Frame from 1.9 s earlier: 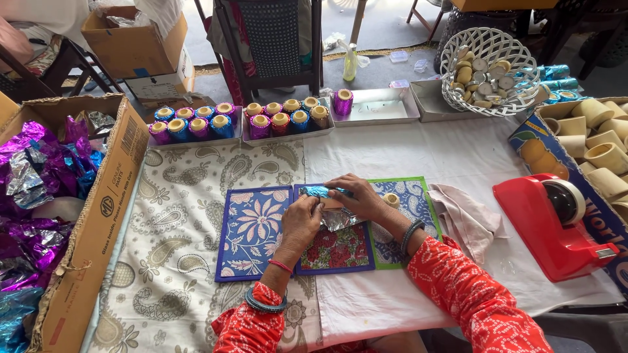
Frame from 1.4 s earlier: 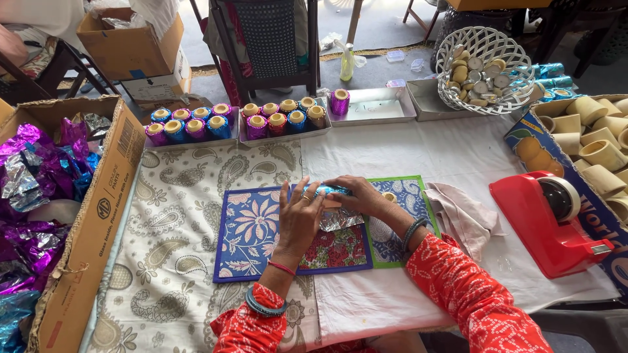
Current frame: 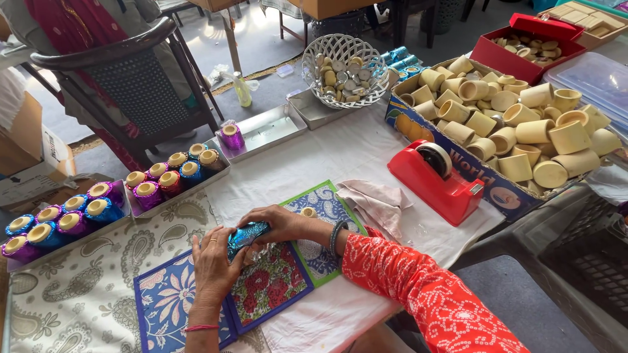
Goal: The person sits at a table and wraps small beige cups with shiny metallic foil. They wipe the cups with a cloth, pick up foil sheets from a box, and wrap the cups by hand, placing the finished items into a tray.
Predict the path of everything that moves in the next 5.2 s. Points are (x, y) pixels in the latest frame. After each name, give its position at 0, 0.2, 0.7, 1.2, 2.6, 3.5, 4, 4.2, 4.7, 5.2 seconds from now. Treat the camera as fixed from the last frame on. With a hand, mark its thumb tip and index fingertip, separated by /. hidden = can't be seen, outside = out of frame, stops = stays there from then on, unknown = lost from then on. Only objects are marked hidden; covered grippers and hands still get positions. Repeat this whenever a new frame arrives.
cup wrapped in shiny blue foil: (247, 236) (248, 236) (244, 232) (244, 232) (240, 237) (241, 231) (244, 224) stops
left hand: (247, 249)/(235, 229) (249, 248)/(236, 229) (249, 246)/(236, 227) (249, 246)/(236, 227) (243, 247)/(236, 230) (243, 246)/(234, 231) (243, 237)/(232, 226) stops
right hand: (256, 247)/(236, 228) (255, 247)/(237, 225) (254, 242)/(240, 219) (249, 244)/(234, 219) (251, 242)/(234, 225) (251, 241)/(238, 232) (254, 242)/(259, 232) stops

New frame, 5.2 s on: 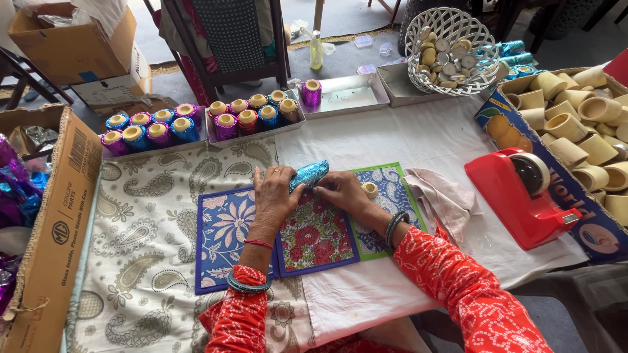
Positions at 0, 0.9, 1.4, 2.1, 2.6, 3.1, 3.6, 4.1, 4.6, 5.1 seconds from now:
cup wrapped in shiny blue foil: (307, 176) (308, 176) (308, 176) (311, 176) (313, 177) (311, 184) (312, 182) (312, 182) (303, 179) (313, 189)
left hand: (303, 187)/(294, 173) (304, 186)/(295, 174) (305, 189)/(297, 175) (303, 190)/(297, 178) (305, 189)/(299, 176) (314, 199)/(300, 173) (303, 197)/(299, 176) (311, 201)/(301, 177) (305, 188)/(292, 177) (308, 198)/(295, 182)
right hand: (315, 190)/(317, 187) (314, 206)/(313, 192) (317, 193)/(312, 185) (309, 184)/(314, 161) (312, 185)/(318, 156) (313, 190)/(308, 169) (312, 193)/(308, 172) (314, 194)/(309, 175) (346, 153)/(339, 140) (321, 198)/(322, 153)

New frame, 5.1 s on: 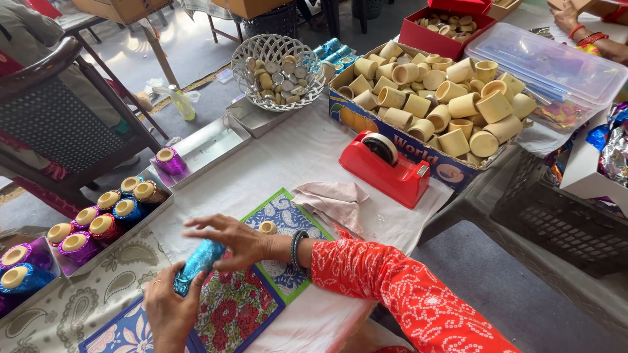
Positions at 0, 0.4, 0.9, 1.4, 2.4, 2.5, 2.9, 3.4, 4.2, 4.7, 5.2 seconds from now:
cup wrapped in shiny blue foil: (199, 266) (197, 279) (186, 256) (181, 266) (193, 270) (193, 271) (190, 274) (190, 273) (186, 271) (179, 270) (194, 263)
left hand: (203, 275)/(183, 266) (209, 280)/(162, 250) (199, 265)/(175, 252) (197, 267)/(170, 255) (180, 276)/(176, 271) (180, 277)/(177, 272) (182, 279)/(177, 275) (188, 275)/(183, 271) (183, 273)/(173, 268) (155, 276)/(169, 266) (175, 272)/(171, 266)
right hand: (208, 274)/(184, 231) (208, 292)/(182, 259) (198, 265)/(183, 228) (205, 262)/(185, 244) (195, 263)/(194, 257) (195, 263)/(193, 249) (194, 268)/(187, 268) (195, 266)/(192, 262) (213, 250)/(184, 246) (195, 292)/(167, 256) (199, 285)/(195, 261)

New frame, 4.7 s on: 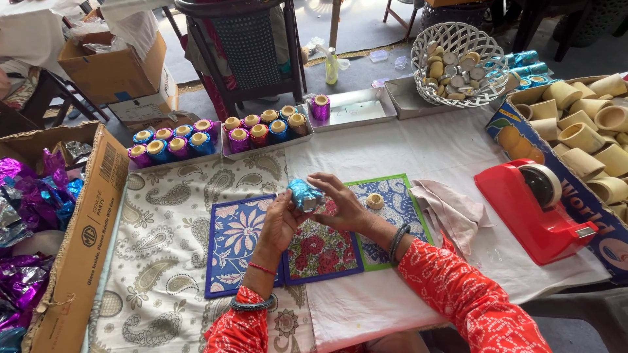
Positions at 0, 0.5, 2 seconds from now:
left hand: (286, 191)/(296, 189) (301, 196)/(299, 189) (314, 207)/(311, 197)
right hand: (310, 218)/(307, 179) (311, 216)/(316, 196) (320, 203)/(322, 191)

